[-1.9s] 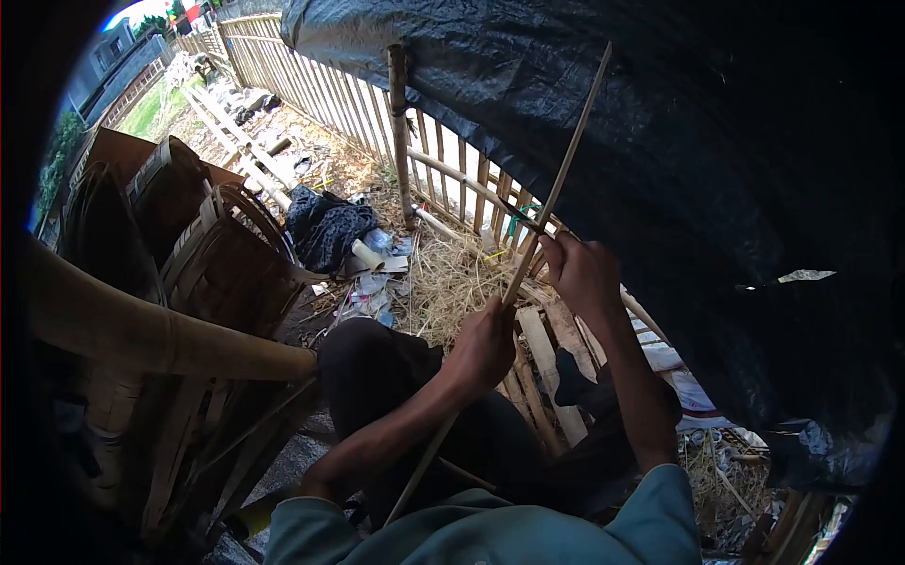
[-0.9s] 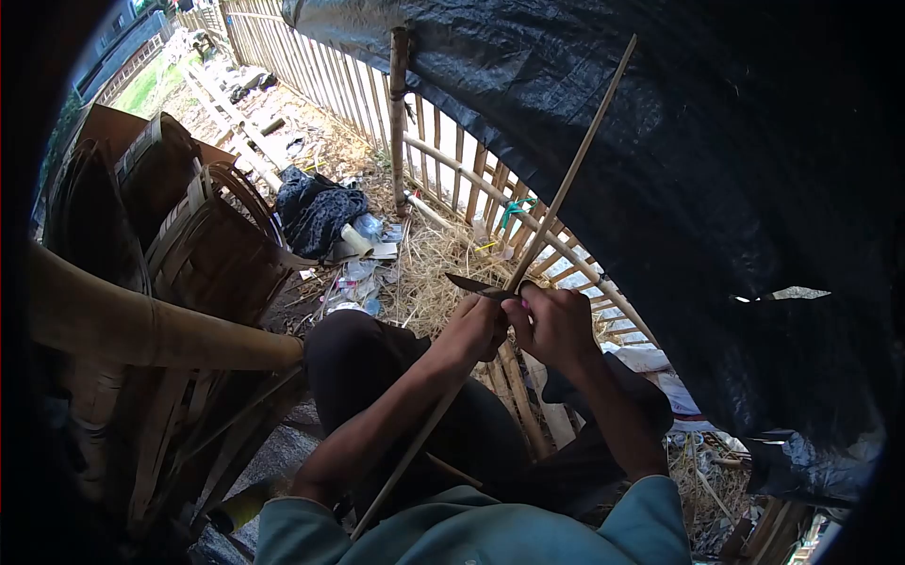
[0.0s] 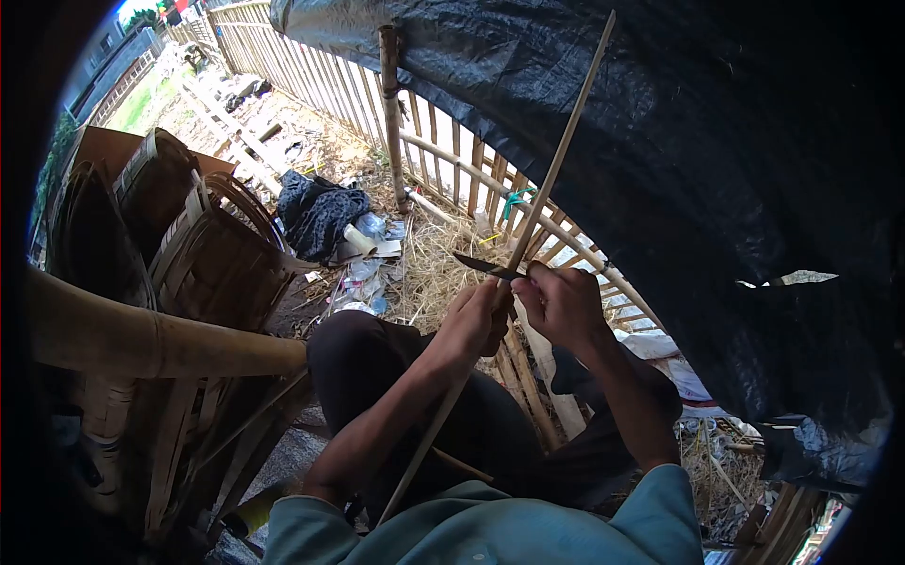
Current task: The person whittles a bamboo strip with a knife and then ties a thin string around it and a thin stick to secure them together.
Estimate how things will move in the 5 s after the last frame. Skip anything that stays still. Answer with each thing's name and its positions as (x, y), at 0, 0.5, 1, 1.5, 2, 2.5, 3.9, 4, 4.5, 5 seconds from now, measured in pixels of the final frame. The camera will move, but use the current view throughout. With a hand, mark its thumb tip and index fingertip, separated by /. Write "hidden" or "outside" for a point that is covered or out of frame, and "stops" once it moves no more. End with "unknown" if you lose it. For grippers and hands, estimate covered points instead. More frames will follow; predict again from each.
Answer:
long bamboo strip: (506, 282) (504, 285) (508, 279) (505, 281) (499, 276) (498, 269) (400, 366) (409, 363) (454, 358) (404, 268)
knife with pink handle: (503, 273) (492, 292) (491, 286) (489, 292) (489, 285) (493, 271) (576, 269) (555, 256) (548, 217) (485, 191)
left hand: (492, 276)/(495, 311) (493, 274)/(499, 313) (497, 298)/(499, 313) (507, 317)/(504, 325) (511, 302)/(507, 302) (501, 297)/(497, 290) (431, 278)/(438, 289) (434, 266)/(439, 277) (493, 285)/(500, 291) (401, 273)/(408, 248)
right hand: (511, 284)/(532, 287) (498, 301)/(521, 299) (499, 296)/(525, 298) (496, 302)/(527, 302) (497, 296)/(526, 299) (497, 280)/(525, 286) (582, 294)/(590, 308) (566, 276)/(576, 289) (554, 244)/(543, 253) (484, 196)/(488, 228)

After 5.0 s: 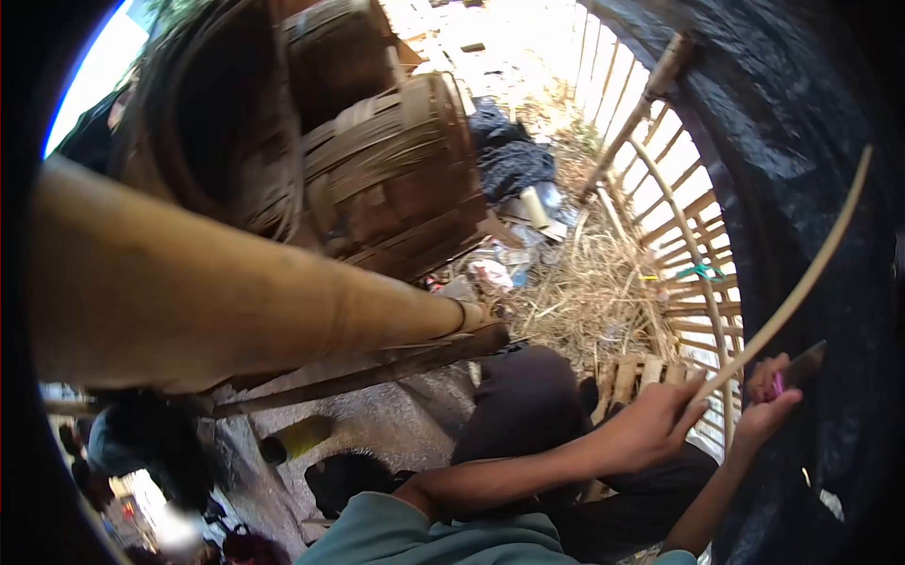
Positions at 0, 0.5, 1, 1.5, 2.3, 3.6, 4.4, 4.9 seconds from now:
long bamboo strip: (703, 393) (708, 327) (705, 370) (701, 362) (696, 359) (688, 337) (672, 345) (687, 343)
knife with pink handle: (792, 373) (729, 354) (709, 387) (693, 371) (684, 369) (678, 335) (727, 286) (686, 337)
left hand: (705, 402)/(711, 370) (711, 339)/(693, 358) (701, 391)/(706, 380) (693, 384)/(700, 378) (690, 385)/(703, 377) (676, 363)/(673, 367) (666, 363)/(660, 356) (688, 358)/(666, 381)
right hand: (799, 394)/(763, 389) (732, 366)/(736, 378) (713, 406)/(718, 401) (698, 381)/(704, 382) (685, 381)/(691, 374) (678, 347)/(699, 368) (732, 297)/(730, 325) (687, 350)/(703, 365)

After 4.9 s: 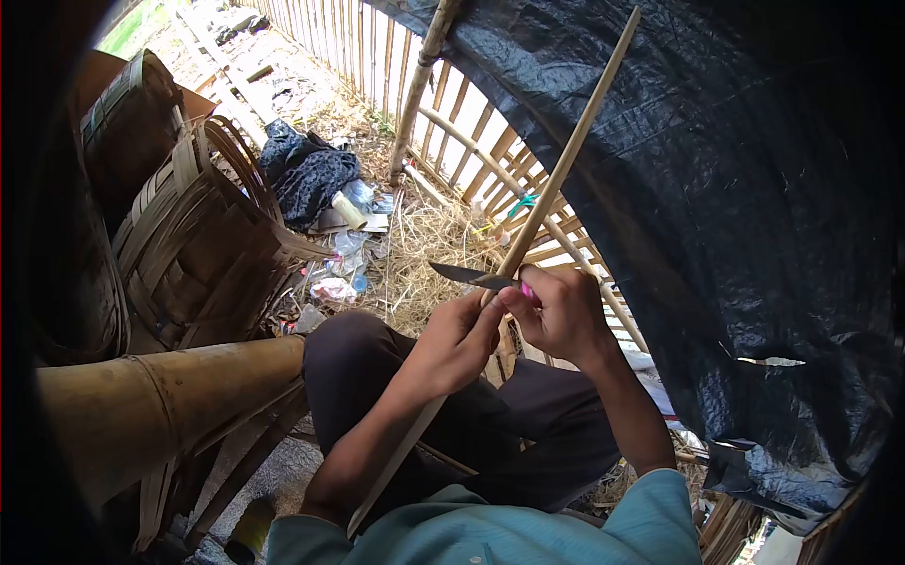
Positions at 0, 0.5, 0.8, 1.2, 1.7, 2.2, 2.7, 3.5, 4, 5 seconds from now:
knife with pink handle: (493, 281) (492, 294) (532, 222) (511, 246) (490, 298) (508, 236) (482, 293) (530, 213) (525, 253) (528, 205)
left hand: (504, 301)/(496, 330) (496, 312)/(492, 317) (502, 311)/(494, 322) (497, 300)/(492, 317) (496, 310)/(500, 314) (497, 298)/(489, 314) (489, 304)/(488, 318) (505, 301)/(503, 311) (512, 284)/(526, 296) (500, 303)/(497, 311)
right hand: (496, 295)/(530, 299) (494, 305)/(528, 308) (528, 239)/(553, 255) (518, 261)/(544, 270) (493, 308)/(531, 312) (509, 250)/(539, 259) (483, 303)/(518, 299) (538, 223)/(558, 238) (537, 266)/(566, 275) (534, 218)/(548, 234)

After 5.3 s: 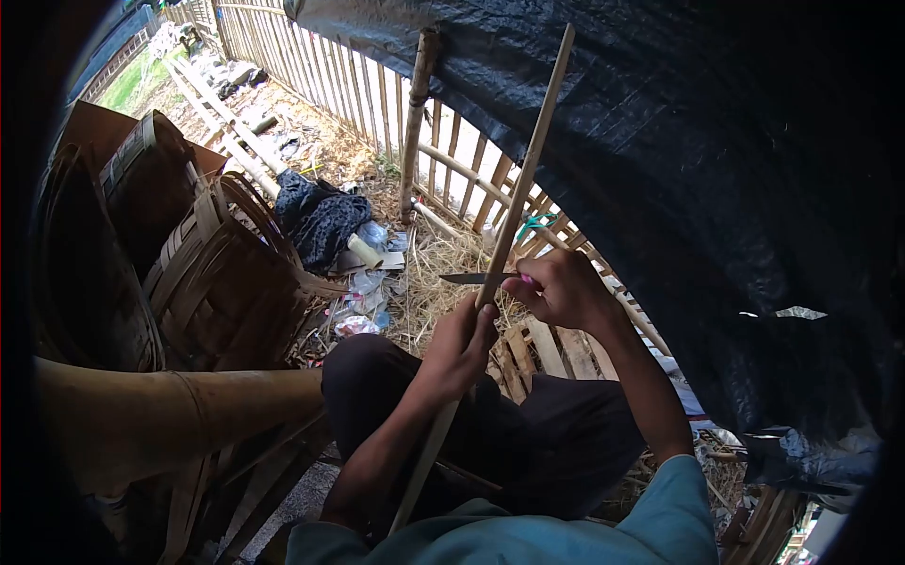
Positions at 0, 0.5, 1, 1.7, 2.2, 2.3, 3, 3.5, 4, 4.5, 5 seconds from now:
long bamboo strip: (485, 298) (487, 296) (497, 300) (502, 314) (504, 306) (504, 305) (529, 313) (529, 319) (545, 313) (532, 322) (517, 351)
knife with pink handle: (495, 278) (494, 278) (540, 169) (558, 170) (577, 127) (565, 158) (633, 81) (581, 196) (660, 121) (610, 213) (602, 173)
left hand: (493, 307)/(496, 318) (498, 305)/(500, 323) (502, 321)/(498, 324) (508, 330)/(504, 335) (504, 329)/(500, 331) (503, 328)/(499, 330) (525, 348)/(517, 343) (531, 347)/(525, 344) (542, 348)/(538, 352) (539, 341)/(531, 346) (506, 383)/(506, 374)
right hand: (502, 287)/(534, 288) (501, 287)/(530, 286) (544, 174)/(560, 197) (563, 177)/(576, 195) (582, 137)/(596, 161) (569, 163)/(583, 183) (642, 87)/(653, 117) (588, 197)/(599, 218) (664, 121)/(664, 148) (604, 233)/(613, 250) (576, 191)/(594, 212)

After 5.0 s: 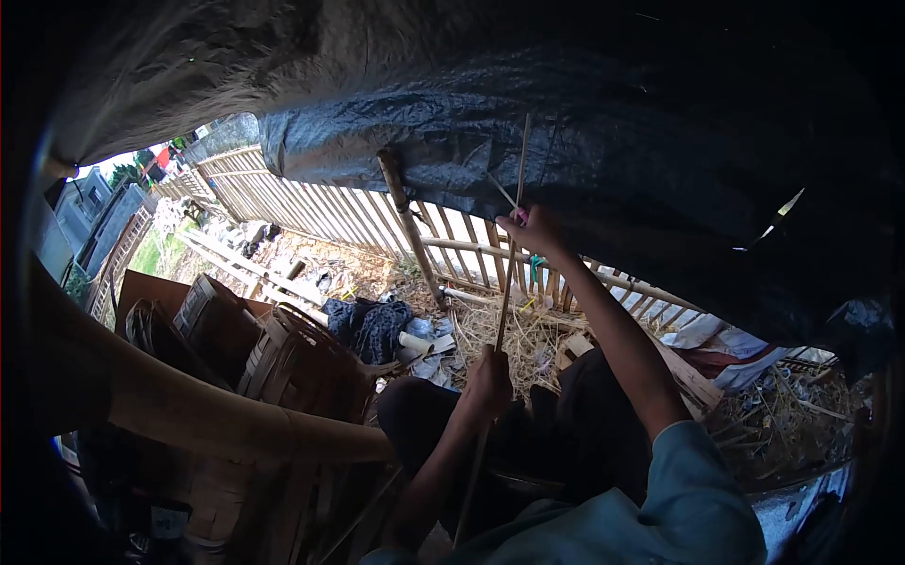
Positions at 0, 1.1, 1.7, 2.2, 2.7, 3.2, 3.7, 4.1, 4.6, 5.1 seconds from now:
long bamboo strip: (499, 342) (456, 358) (447, 356) (458, 356) (468, 357) (469, 356) (475, 358) (469, 360) (464, 354) (457, 361)
knife with pink handle: (509, 201) (464, 312) (456, 301) (460, 290) (466, 262) (474, 262) (476, 226) (477, 295) (534, 213) (460, 241)
left hand: (500, 367)/(499, 361) (474, 326)/(477, 320) (440, 310)/(466, 321) (464, 324)/(469, 338) (471, 323)/(476, 339) (473, 327)/(477, 338) (482, 333)/(482, 345) (474, 331)/(477, 343) (469, 327)/(478, 342) (461, 328)/(473, 341)
right hand: (496, 222)/(521, 229) (446, 318)/(463, 318) (458, 309)/(488, 304) (461, 304)/(491, 299) (470, 271)/(496, 275) (475, 266)/(503, 270) (481, 232)/(503, 241) (475, 292)/(500, 284) (535, 212)/(557, 227) (456, 262)/(475, 252)

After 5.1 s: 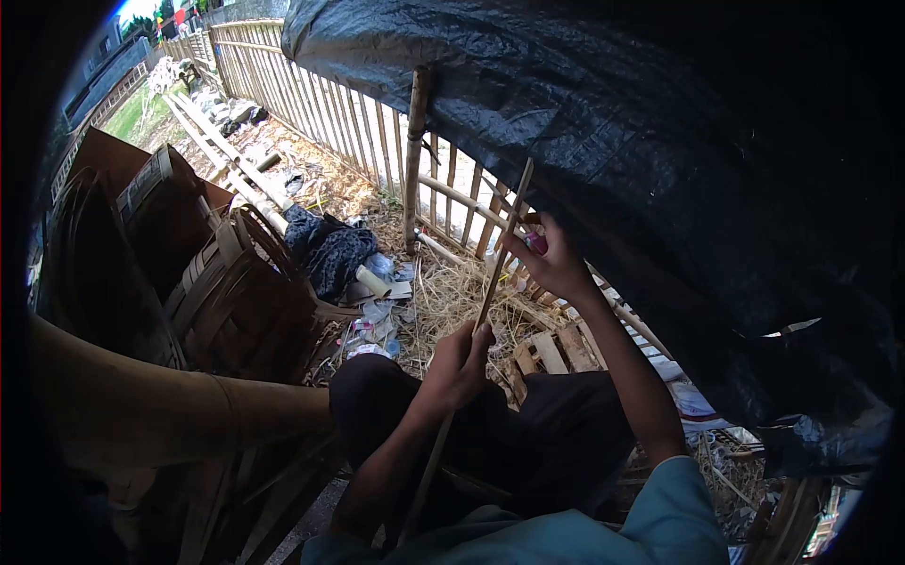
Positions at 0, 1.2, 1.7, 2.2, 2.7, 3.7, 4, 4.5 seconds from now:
long bamboo strip: (465, 364) (467, 360) (479, 349) (478, 353) (479, 353) (478, 362) (481, 371) (483, 359)
knife with pink handle: (515, 213) (497, 274) (511, 242) (494, 282) (537, 212) (509, 267) (512, 278) (509, 280)
left hand: (485, 326)/(490, 343) (487, 327)/(487, 319) (495, 325)/(505, 329) (493, 316)/(494, 320) (494, 330)/(490, 337) (521, 284)/(515, 287) (527, 291)/(525, 309) (518, 296)/(517, 294)
right hand: (505, 240)/(522, 231) (504, 278)/(527, 279) (526, 249)/(539, 258) (505, 292)/(527, 286) (547, 222)/(557, 238) (518, 278)/(542, 282) (522, 284)/(546, 290) (514, 286)/(540, 289)

